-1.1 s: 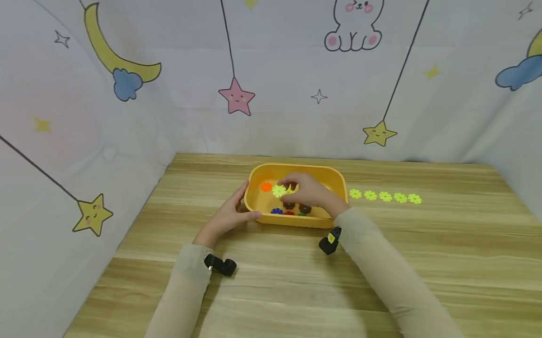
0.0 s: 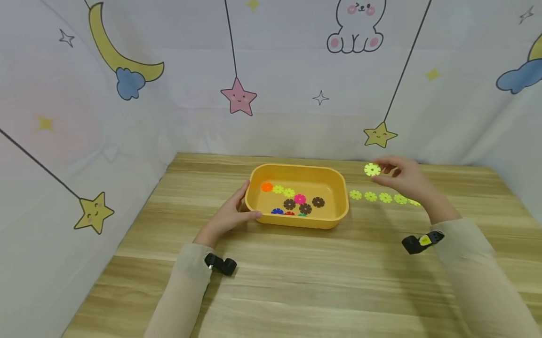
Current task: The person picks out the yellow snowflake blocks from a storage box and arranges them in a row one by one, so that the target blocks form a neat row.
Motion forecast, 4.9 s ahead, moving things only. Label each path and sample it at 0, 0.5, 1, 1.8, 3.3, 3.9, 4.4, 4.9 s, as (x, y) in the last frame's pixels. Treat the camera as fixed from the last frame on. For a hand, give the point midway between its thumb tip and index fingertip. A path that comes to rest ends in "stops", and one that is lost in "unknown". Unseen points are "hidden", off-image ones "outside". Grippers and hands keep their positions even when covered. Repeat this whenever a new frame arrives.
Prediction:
yellow snowflake block: (372, 169) (417, 176) (432, 186) (433, 196) (430, 201) stops
right hand: (365, 171) (407, 177) (422, 186) (424, 196) (422, 199) (405, 170) (367, 158) (331, 161)

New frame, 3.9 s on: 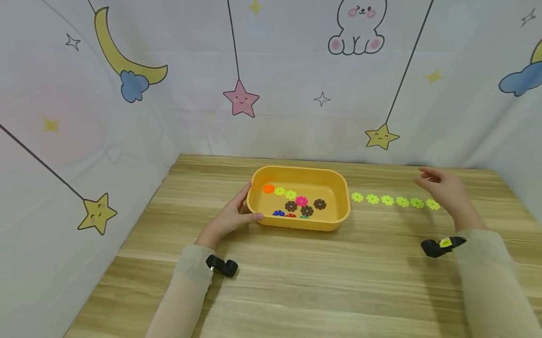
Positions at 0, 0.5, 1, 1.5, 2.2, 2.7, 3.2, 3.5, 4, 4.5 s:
right hand: (407, 172) (369, 160) (332, 163) (308, 169) (289, 173) (283, 178) (279, 180) (280, 184) (283, 192) (284, 193)

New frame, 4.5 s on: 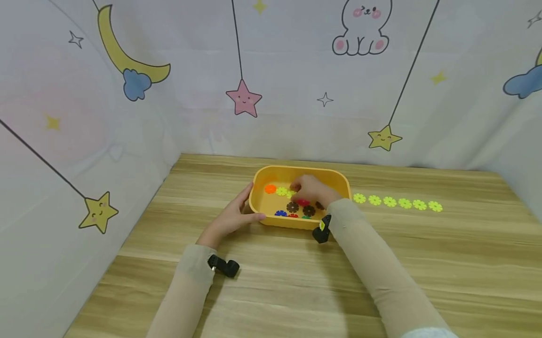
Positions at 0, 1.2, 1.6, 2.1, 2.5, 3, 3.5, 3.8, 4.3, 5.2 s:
yellow snowflake block: (290, 194) (291, 194) (290, 194) (289, 194) (288, 191) (287, 185) (295, 179) (308, 177) (341, 180) (412, 182)
right hand: (286, 193) (285, 195) (284, 195) (283, 196) (283, 192) (282, 187) (289, 181) (302, 179) (334, 182) (402, 183)

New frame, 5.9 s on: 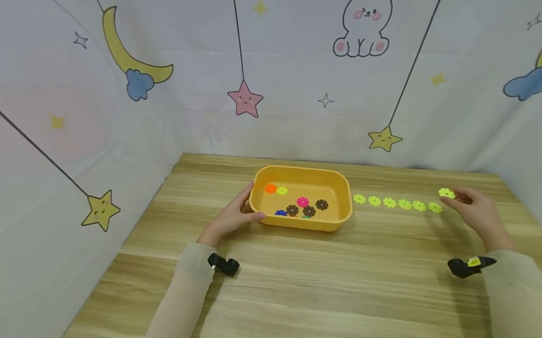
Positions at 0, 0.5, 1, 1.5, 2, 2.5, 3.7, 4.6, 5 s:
yellow snowflake block: (446, 193) (454, 199) (454, 203) (453, 205) (451, 207) stops
right hand: (436, 192) (446, 199) (446, 202) (445, 203) (445, 205) (444, 206) (443, 190) (381, 164) (351, 163)

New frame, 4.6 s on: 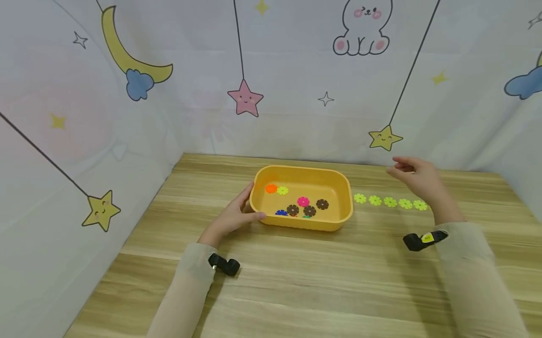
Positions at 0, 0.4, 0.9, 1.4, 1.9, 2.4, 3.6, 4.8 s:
right hand: (382, 164) (352, 162) (320, 166) (295, 168) (280, 175) (276, 179) (277, 191) (275, 196)

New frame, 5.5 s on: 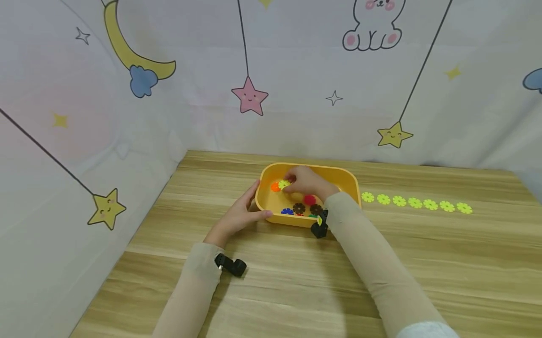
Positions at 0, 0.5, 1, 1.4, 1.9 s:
yellow snowflake block: (284, 184) (292, 179) (329, 180) (371, 186) (416, 185)
right hand: (279, 186) (287, 182) (323, 184) (363, 188) (408, 186)

